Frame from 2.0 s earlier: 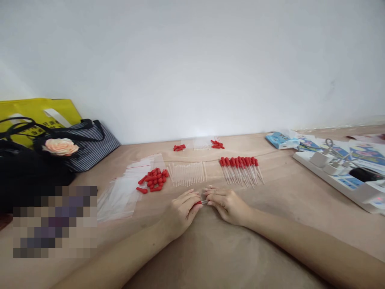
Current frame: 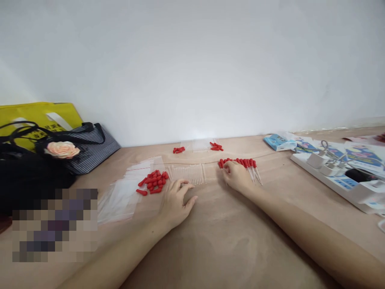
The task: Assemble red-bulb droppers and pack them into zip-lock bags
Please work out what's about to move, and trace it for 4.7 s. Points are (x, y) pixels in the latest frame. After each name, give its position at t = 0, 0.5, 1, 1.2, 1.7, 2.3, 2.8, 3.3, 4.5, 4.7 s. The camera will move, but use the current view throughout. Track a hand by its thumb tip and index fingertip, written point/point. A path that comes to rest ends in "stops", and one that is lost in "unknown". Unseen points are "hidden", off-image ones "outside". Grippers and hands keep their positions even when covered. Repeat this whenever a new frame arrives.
red rubber bulb: hidden hidden (175, 174) (195, 192) (201, 195) (200, 196) (200, 193) (198, 198) (198, 203) (198, 203)
clear glass dropper tube: (203, 173) (205, 169) (206, 165) (207, 164) (214, 194) (212, 196) (209, 192) (207, 198) (208, 201) (208, 201)
left hand: (194, 196)/(194, 189) (155, 178)/(152, 179) (175, 177)/(173, 175) (194, 193)/(197, 187) (201, 204)/(204, 190) (196, 195)/(201, 193) (197, 195)/(202, 194) (199, 197)/(199, 201) (199, 204)/(203, 200) (199, 204)/(201, 201)
right hand: (224, 171)/(223, 169) (204, 173)/(206, 167) (204, 173)/(205, 165) (213, 171)/(211, 165) (220, 195)/(217, 196) (220, 197)/(211, 194) (215, 197)/(209, 195) (214, 199)/(206, 200) (214, 202)/(211, 202) (213, 202)/(210, 202)

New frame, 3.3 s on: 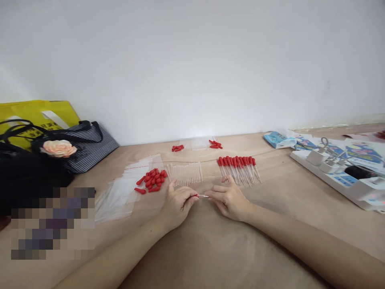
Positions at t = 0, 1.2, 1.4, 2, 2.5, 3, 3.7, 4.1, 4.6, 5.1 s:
red rubber bulb: (196, 196) (196, 201) (196, 201) (198, 201) (205, 165) (216, 160) hidden hidden hidden hidden
clear glass dropper tube: (205, 196) (205, 200) (205, 199) (206, 199) (214, 173) hidden hidden hidden hidden hidden
red rubber bulb: (140, 191) (140, 191) (140, 191) (140, 191) (140, 191) (140, 191) (140, 191) (140, 190) (159, 187) (196, 206)
clear glass dropper tube: hidden hidden hidden hidden hidden hidden hidden hidden (209, 163) (211, 193)
left hand: (196, 196)/(197, 199) (196, 203)/(200, 198) (197, 202)/(199, 199) (200, 201)/(201, 201) (190, 188)/(190, 175) (192, 192)/(196, 193) (158, 170)/(155, 173) (136, 194)/(141, 189) (163, 194)/(162, 190) (198, 206)/(201, 203)
right hand: (212, 197)/(204, 198) (212, 200)/(209, 200) (211, 200)/(208, 201) (210, 199)/(212, 204) (217, 178)/(217, 181) (218, 170)/(217, 166) (202, 170)/(203, 168) (201, 171)/(201, 169) (213, 169)/(211, 169) (219, 195)/(214, 195)

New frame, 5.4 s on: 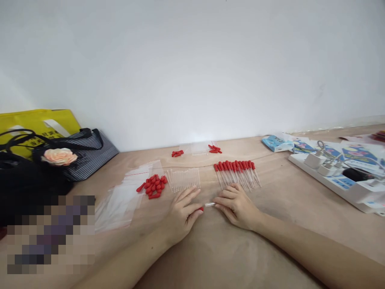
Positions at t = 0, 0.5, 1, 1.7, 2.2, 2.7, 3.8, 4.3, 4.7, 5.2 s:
red rubber bulb: (200, 210) (195, 204) (194, 206) (197, 209) (199, 208) (197, 205) (215, 166) hidden hidden hidden
red rubber bulb: (140, 189) (140, 189) (140, 189) (140, 189) (140, 189) (140, 189) (140, 189) (140, 189) (142, 190) (194, 196)
left hand: (200, 212)/(205, 209) (197, 206)/(201, 204) (196, 206)/(200, 208) (200, 210)/(203, 207) (199, 208)/(204, 208) (196, 206)/(200, 201) (183, 191)/(183, 194) (144, 185)/(136, 190) (145, 185)/(134, 191) (189, 196)/(187, 199)
right hand: (218, 205)/(212, 204) (213, 207)/(210, 205) (211, 207)/(210, 209) (209, 208)/(208, 207) (213, 207)/(212, 206) (214, 206)/(213, 206) (215, 174)/(215, 174) (200, 176)/(203, 173) unknown

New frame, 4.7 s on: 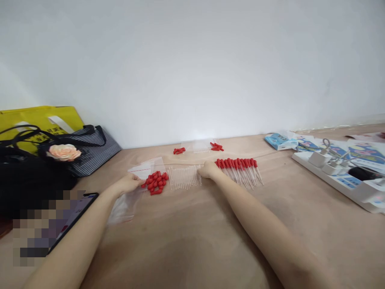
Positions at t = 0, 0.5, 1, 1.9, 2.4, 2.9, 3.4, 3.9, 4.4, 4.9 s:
red rubber bulb: (144, 185) (196, 192) (200, 200) (197, 196) (197, 202) (199, 205) (195, 201) (199, 180) (213, 164) hidden
clear glass dropper tube: hidden (210, 181) (210, 198) (207, 197) (206, 202) (206, 204) (206, 200) (210, 185) hidden hidden
left hand: (147, 181)/(136, 186) (190, 192)/(189, 195) (201, 202)/(204, 200) (197, 200)/(202, 197) (197, 202)/(202, 204) (200, 206)/(204, 208) (197, 204)/(200, 201) (195, 201)/(196, 184) (193, 201)/(196, 194) (162, 167)/(164, 168)

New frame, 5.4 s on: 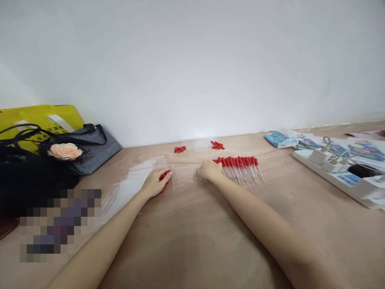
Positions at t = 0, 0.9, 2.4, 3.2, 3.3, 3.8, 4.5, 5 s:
clear glass dropper tube: hidden hidden hidden hidden hidden (187, 190) (196, 192) (194, 195)
pile of red rubber bulbs: (164, 180) (178, 180) (180, 180) (180, 180) (180, 181) (180, 180) (180, 181) (177, 180)
row of clear glass tubes: (186, 175) (200, 173) stops
left hand: (173, 173)/(172, 171) (184, 174)/(183, 173) (190, 179)/(189, 175) (189, 179)/(189, 175) (189, 179)/(190, 174) (189, 179)/(189, 175) (188, 179)/(189, 175) (192, 180)/(195, 179)
right hand: (200, 171)/(202, 171) (210, 170)/(212, 170) (188, 191)/(191, 191) (186, 187)/(190, 190) (187, 188)/(190, 191) (189, 194)/(193, 194) (205, 196)/(208, 200) (202, 195)/(206, 195)

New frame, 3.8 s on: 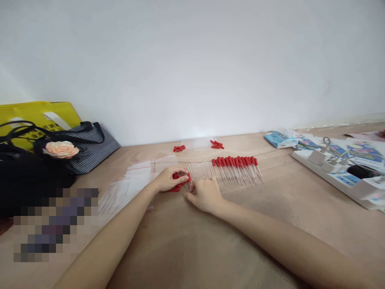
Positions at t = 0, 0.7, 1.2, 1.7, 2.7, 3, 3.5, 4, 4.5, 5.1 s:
red rubber bulb: hidden hidden (189, 178) (189, 197) (194, 194) (195, 195) (194, 193) (196, 200) (197, 203) (195, 204)
clear glass dropper tube: (186, 189) (195, 192) (193, 194) (210, 195) (209, 192) (208, 190) (204, 194) (203, 200) (204, 202) (206, 203)
left hand: (188, 178)/(189, 175) (187, 178)/(188, 174) (191, 180)/(195, 179) (185, 197)/(195, 199) (194, 196)/(199, 189) (194, 197)/(199, 190) (194, 197)/(199, 193) (197, 200)/(199, 201) (199, 203)/(201, 204) (203, 204)/(203, 202)
right hand: (188, 194)/(192, 194) (204, 196)/(207, 200) (201, 195)/(206, 195) (220, 193)/(223, 195) (216, 190)/(216, 192) (216, 190)/(210, 186) (213, 197)/(206, 194) (213, 200)/(206, 199) (214, 201)/(207, 201) (208, 200)/(207, 200)

